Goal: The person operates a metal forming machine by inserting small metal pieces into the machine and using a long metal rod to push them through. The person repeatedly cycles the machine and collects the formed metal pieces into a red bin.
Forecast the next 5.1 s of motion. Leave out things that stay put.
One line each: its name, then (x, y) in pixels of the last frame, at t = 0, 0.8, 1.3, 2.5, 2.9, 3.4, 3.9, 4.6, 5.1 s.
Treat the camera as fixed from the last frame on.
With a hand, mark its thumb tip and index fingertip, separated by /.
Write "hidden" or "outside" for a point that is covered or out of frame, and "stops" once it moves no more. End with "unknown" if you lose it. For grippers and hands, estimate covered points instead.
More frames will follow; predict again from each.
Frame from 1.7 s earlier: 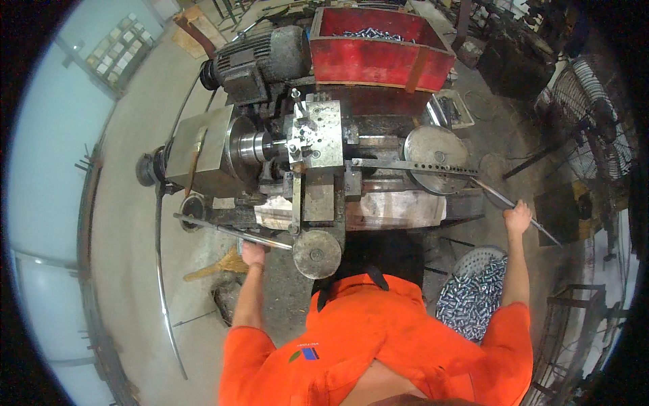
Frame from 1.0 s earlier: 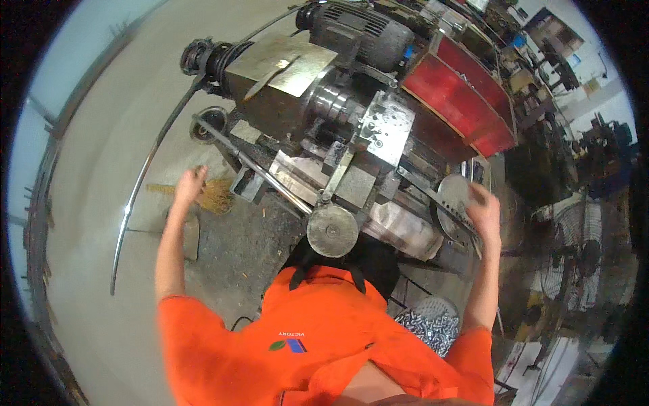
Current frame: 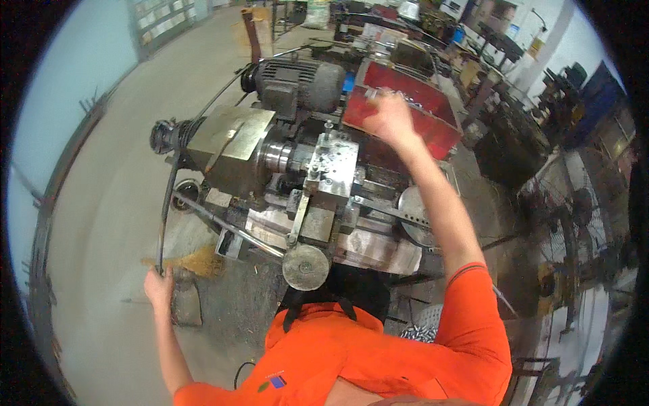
long curved steel lever: (165, 218) (172, 231) (172, 231) (172, 231) (172, 231) (172, 231) (172, 231) (162, 238) (131, 230)
small metal sleeve: hidden hidden hidden (433, 319) (432, 298) (367, 250) (330, 231) (298, 163) (303, 160)
left hand: (169, 266)/(160, 271) (251, 218)/(248, 218) (247, 213)/(242, 214) (246, 209)/(241, 207) (260, 213)/(259, 207) (370, 256)/(360, 253) (333, 235)/(324, 239) (168, 281)/(157, 275) (116, 257)/(115, 254)
right hand: (370, 122)/(372, 107) (463, 296)/(463, 291) (430, 335)/(433, 331) (427, 323)/(429, 321) (425, 312)/(428, 302) (374, 280)/(367, 259) (347, 254)/(335, 240) (303, 175)/(297, 168) (308, 177)/(301, 169)

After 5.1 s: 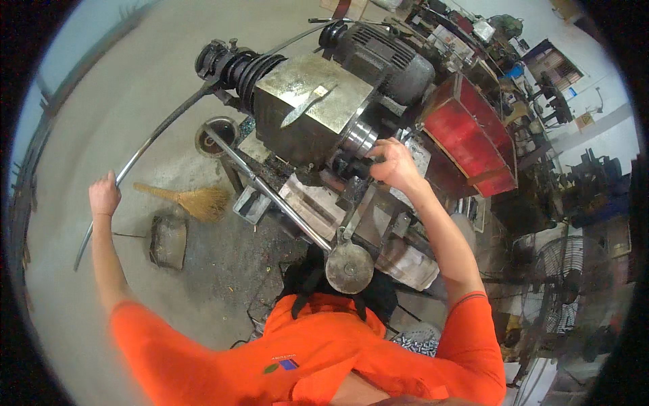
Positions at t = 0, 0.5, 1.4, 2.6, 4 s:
long curved steel lever: (137, 155) (145, 160) (145, 160) (145, 160) (135, 190)
steel feed lever on large disc: (482, 314) (482, 314) (446, 320) (472, 309) hidden
sliding steel tool block: (414, 157) (414, 157) (374, 155) (372, 155) (402, 164)
left hand: (111, 185)/(111, 181) (226, 202)/(220, 192) (231, 145)/(226, 154) (226, 148)/(230, 158) (170, 157)/(171, 147)
right hand: (375, 169)/(369, 156) (440, 219)/(440, 198) (439, 341)/(447, 339) (471, 313)/(486, 306) (472, 231)/(478, 209)

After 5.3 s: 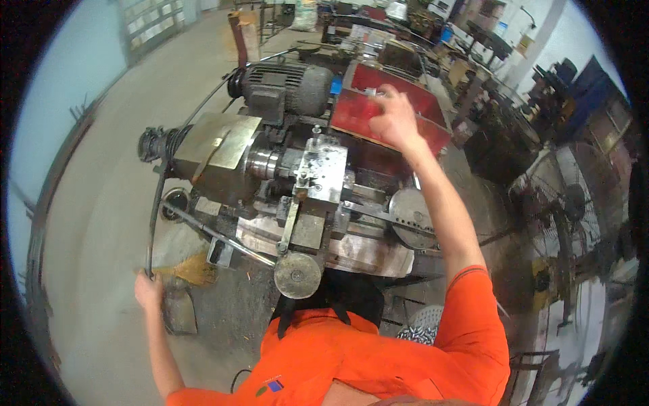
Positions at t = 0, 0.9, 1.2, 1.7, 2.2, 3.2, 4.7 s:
long curved steel lever: (155, 213) (156, 229) (156, 229) (156, 229) (156, 229) (156, 229) (127, 228)
small metal sleeve: hidden hidden hidden (424, 324) (430, 312) (309, 229) (289, 169)
left hand: (158, 275)/(146, 274) (248, 225)/(243, 226) (240, 221)/(235, 219) (241, 221)/(236, 221) (243, 227)/(241, 221) (295, 239)/(291, 234) (136, 246)/(131, 239)
right hand: (372, 123)/(369, 105) (428, 335)/(432, 332) (423, 331)/(424, 328) (420, 329)/(425, 327) (423, 318)/(425, 314) (327, 249)/(314, 236) (311, 188)/(302, 173)

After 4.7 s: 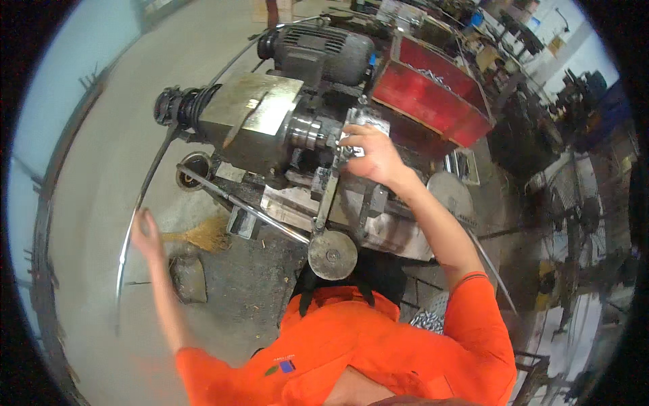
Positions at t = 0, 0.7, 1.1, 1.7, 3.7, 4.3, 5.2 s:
long curved steel lever: (140, 198) (138, 214) (138, 214) (138, 214) (151, 199) (174, 192) (171, 233)
short steel lever with round hub: (243, 205) (243, 205) (231, 206) (226, 205) (245, 210) stops
steel feed lever on large disc: (492, 266) (491, 270) (457, 293) (443, 296) (499, 266) stops
sliding steel tool block: (369, 127) (350, 144) (342, 142) (345, 141) (370, 143) stops
small metal sleeve: (333, 138) (333, 138) (333, 138) (333, 138) (320, 135) (330, 138) hidden
left hand: (150, 217)/(144, 210) (216, 217)/(210, 211) (212, 180)/(212, 182) (210, 180)/(209, 184) (138, 226)/(136, 232) (177, 246)/(166, 255) (279, 202)/(276, 194)
right hand: (354, 163)/(345, 145) (487, 277)/(495, 263) (450, 316)/(455, 311) (433, 320)/(433, 316) (324, 151)/(324, 145) (339, 147)/(341, 141) (483, 264)/(485, 256)

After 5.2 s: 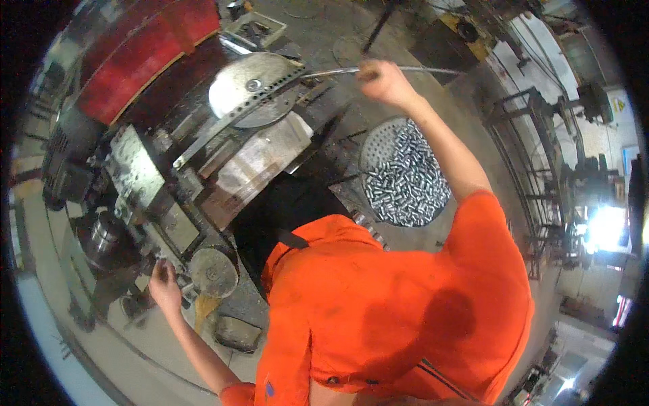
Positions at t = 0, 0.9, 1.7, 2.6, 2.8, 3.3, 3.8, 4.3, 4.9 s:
long curved steel lever: (137, 350) (137, 350) (137, 350) (137, 350) (137, 350) (137, 350) (137, 350) (161, 358) (147, 367)
small metal sleeve: hidden (377, 164) (383, 152) (200, 219) (195, 225) (172, 245) (127, 205) (120, 198) (123, 191)
left hand: (165, 266)/(160, 262) (161, 262)/(160, 263) (162, 261)/(163, 262) (189, 230)/(203, 230) (187, 232)/(199, 239) (156, 252)/(177, 259) (135, 312)/(134, 306) (198, 370)/(199, 375) (177, 391)/(172, 391)
right hand: (366, 90)/(361, 80) (380, 174)/(383, 169) (380, 167)/(377, 159) (227, 249)/(202, 246) (222, 245)/(200, 244) (194, 264)/(177, 267) (148, 218)/(138, 214) (128, 208)/(126, 204) (128, 210)/(128, 204)

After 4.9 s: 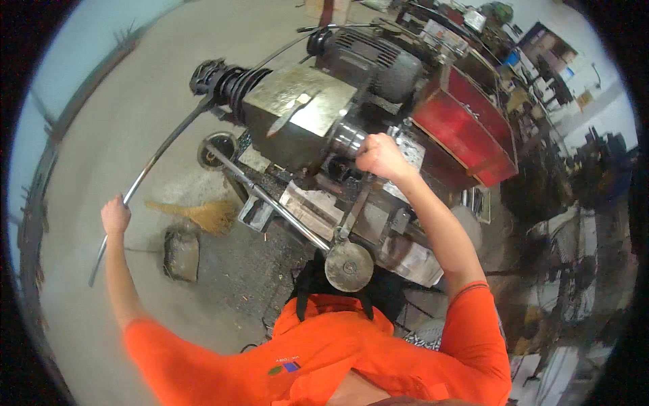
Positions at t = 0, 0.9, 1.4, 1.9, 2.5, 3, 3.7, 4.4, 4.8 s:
long curved steel lever: (147, 167) (161, 182) (161, 182) (161, 182) (161, 182) (161, 182) (168, 168) (175, 165) (187, 170)
short steel lever with round hub: (267, 198) (267, 198) (253, 194) (253, 192) (263, 197) stops
steel feed lever on large disc: hidden (489, 307) (440, 327) (433, 323) (489, 302) (491, 307) stops
sliding steel tool block: (408, 154) (379, 159) (387, 160) (403, 166) (397, 164) (405, 167) stops
small metal sleeve: (366, 147) (357, 149) (357, 149) (357, 149) (357, 149) (357, 149) (358, 147) (347, 142) (404, 131)
left hand: (123, 206)/(120, 198) (230, 192)/(222, 186) (234, 163)/(234, 165) (233, 161)/(229, 167) (229, 183)/(225, 183) (246, 219)/(238, 213) (161, 183)/(155, 173) (163, 209)/(151, 215) (181, 225)/(167, 226)
right hand: (363, 162)/(362, 158) (482, 309)/(492, 299) (425, 345)/(426, 340) (414, 345)/(415, 338) (465, 305)/(487, 297) (422, 312)/(426, 301) (369, 167)/(369, 157) (353, 158)/(357, 151) (410, 152)/(414, 144)

